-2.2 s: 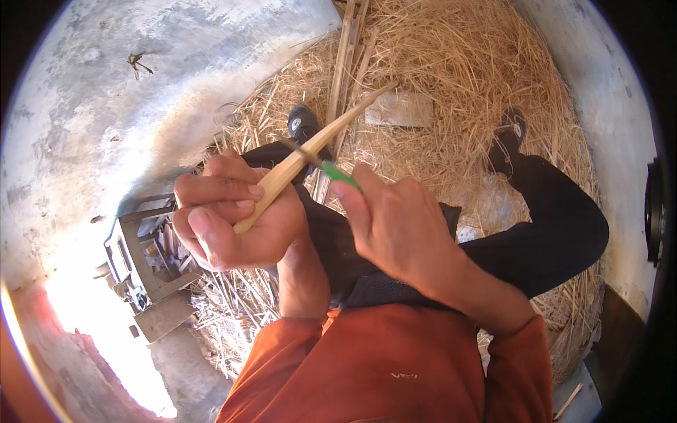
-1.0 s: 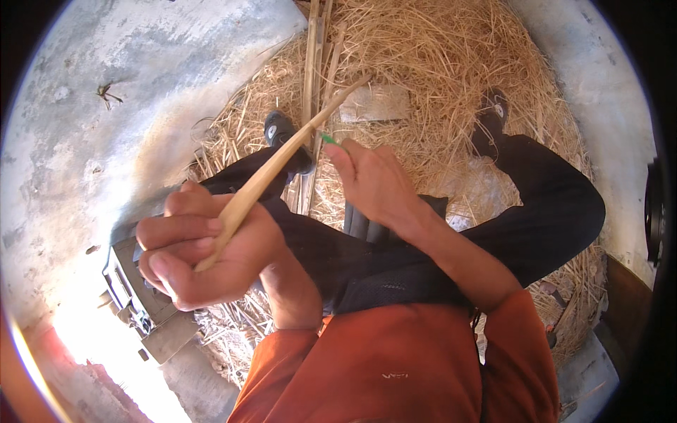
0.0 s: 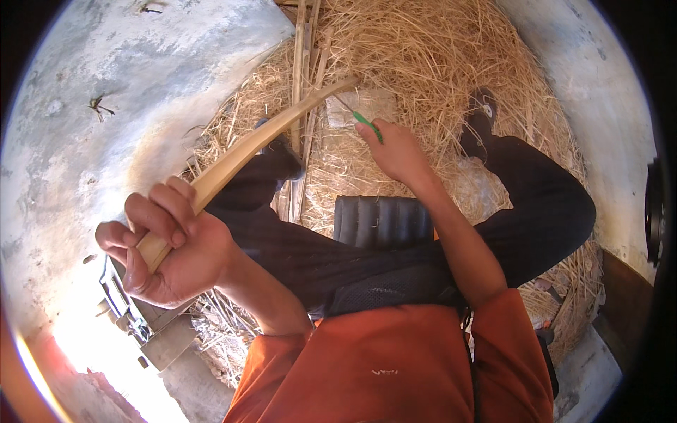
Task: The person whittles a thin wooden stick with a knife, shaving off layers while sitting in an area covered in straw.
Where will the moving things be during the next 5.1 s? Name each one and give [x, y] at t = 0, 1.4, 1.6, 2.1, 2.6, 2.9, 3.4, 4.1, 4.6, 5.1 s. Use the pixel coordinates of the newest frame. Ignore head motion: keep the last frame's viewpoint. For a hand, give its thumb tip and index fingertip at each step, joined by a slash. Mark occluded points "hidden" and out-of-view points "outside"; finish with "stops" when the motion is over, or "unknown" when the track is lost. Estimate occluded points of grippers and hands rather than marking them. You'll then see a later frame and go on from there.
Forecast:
long thin bamboo stick: [250, 146] hidden [183, 32] [267, 221] [238, 203] [305, 178] [313, 169] [314, 162] [332, 171] [316, 158]
green-handled knife: [357, 115] [323, 21] [386, 39] [330, 148] [307, 184] [296, 213] [351, 139] [382, 109] [347, 167] [333, 143]
right hand: [362, 125]/[375, 139] [309, 51]/[313, 32] [368, 66]/[368, 61] [337, 178]/[339, 183] [322, 214]/[328, 216] [307, 237]/[326, 234] [360, 156]/[374, 157] [393, 132]/[391, 145] [340, 184]/[356, 188] [345, 159]/[356, 168]

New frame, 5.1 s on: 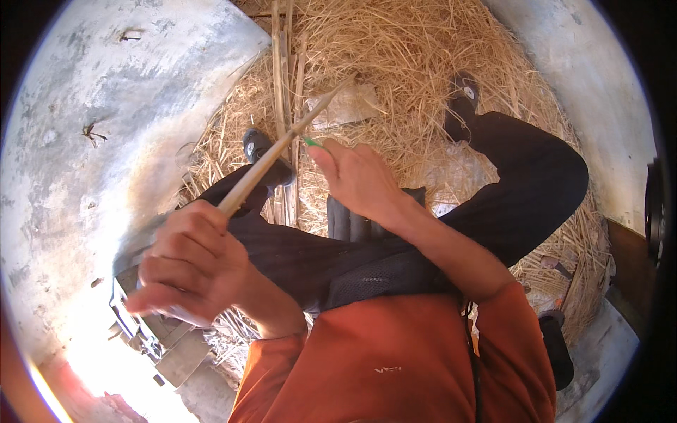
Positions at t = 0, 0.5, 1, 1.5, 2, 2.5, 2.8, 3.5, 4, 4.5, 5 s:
long thin bamboo stick: [276, 151] [286, 147] [286, 145] [283, 151] [272, 153] [268, 172] [273, 156] [282, 146] [286, 144] [283, 144] [254, 157]
green-handled knife: [308, 141] [321, 140] [308, 152] [292, 168] [271, 190] [310, 152] [317, 134] [307, 132] [327, 110] [398, 122] [271, 171]
left hand: [125, 311]/[197, 283] [127, 306]/[196, 286] [124, 308]/[193, 283] [130, 317]/[199, 287] [121, 291]/[190, 283] [126, 279]/[193, 285] [120, 276]/[195, 278] [108, 272]/[172, 262] [114, 274]/[180, 265] [113, 270]/[176, 271] [115, 269]/[176, 271]
right hand: [320, 154]/[334, 162] [334, 134]/[350, 150] [392, 109]/[395, 116] [388, 117]/[396, 121] [286, 214]/[307, 211] [312, 168]/[332, 167] [319, 152]/[333, 158] [320, 143]/[334, 151] [341, 116]/[355, 125] [393, 123]/[396, 120] [289, 193]/[304, 189]

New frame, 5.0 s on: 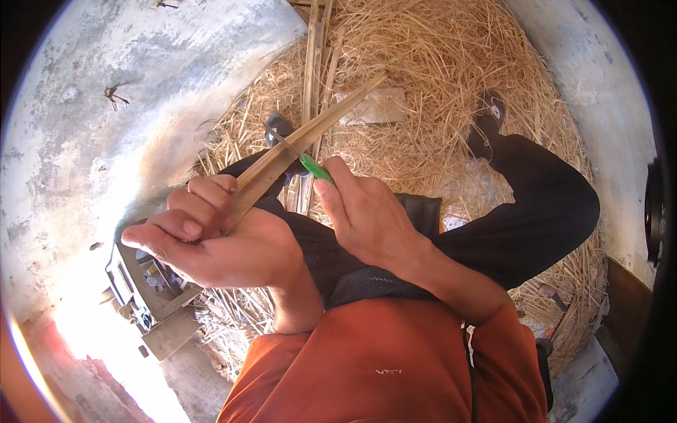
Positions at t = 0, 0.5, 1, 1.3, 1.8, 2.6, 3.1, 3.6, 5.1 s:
long thin bamboo stick: [297, 142] [302, 143] [303, 155] [340, 150] [340, 134] [371, 141] [363, 131] [316, 191] [339, 233]
green-handled knife: [304, 159] [316, 149] [301, 154] [396, 149] [345, 167] [383, 124] [371, 110] [389, 93] [353, 208]
left hand: [128, 237]/[196, 248] [128, 238]/[197, 248] [134, 238]/[205, 246] [152, 264]/[242, 262] [178, 343]/[263, 265] [224, 366]/[283, 272] [184, 334]/[270, 263] outside/[178, 411] outside
right hand: [319, 183]/[333, 182] [330, 174]/[344, 174] [318, 183]/[337, 183] [378, 152]/[386, 153] [366, 189]/[377, 194] [382, 134]/[391, 143] [381, 119]/[387, 128] [396, 115]/[392, 137] [365, 227]/[372, 226]

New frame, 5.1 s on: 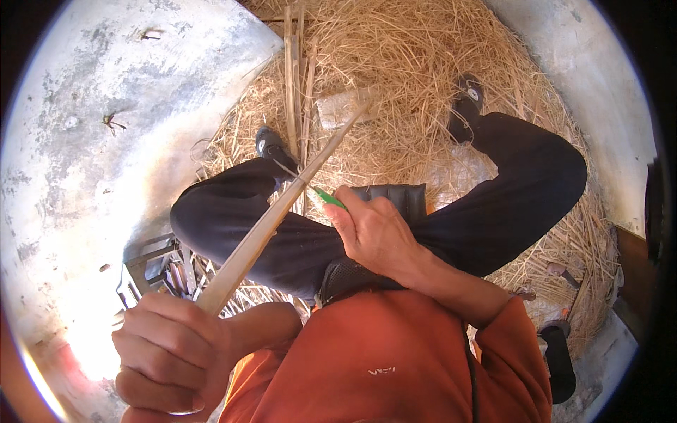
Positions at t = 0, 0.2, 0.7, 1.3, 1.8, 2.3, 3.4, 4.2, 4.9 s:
long thin bamboo stick: [286, 202] [280, 205] [292, 204] [230, 235] [231, 260] [236, 265] [265, 360] [228, 273] [221, 282]
green-handled knife: [320, 194] [333, 168] [372, 139] [290, 217] [288, 223] [273, 220] [331, 231] [419, 186] [307, 189]
left hand: [124, 422]/[178, 392] outside/[176, 393] [130, 415]/[185, 384] [84, 357]/[118, 331] [105, 376]/[153, 358] [101, 383]/[162, 368] [116, 412]/[193, 391] [71, 343]/[131, 344] [92, 357]/[149, 358]
right hand: [332, 208]/[343, 209] [341, 182]/[353, 184] [369, 146]/[381, 156] [300, 239]/[314, 233] [290, 251]/[308, 242] [285, 252]/[309, 240] [336, 262]/[357, 253] [397, 193]/[400, 197] [318, 208]/[333, 205]

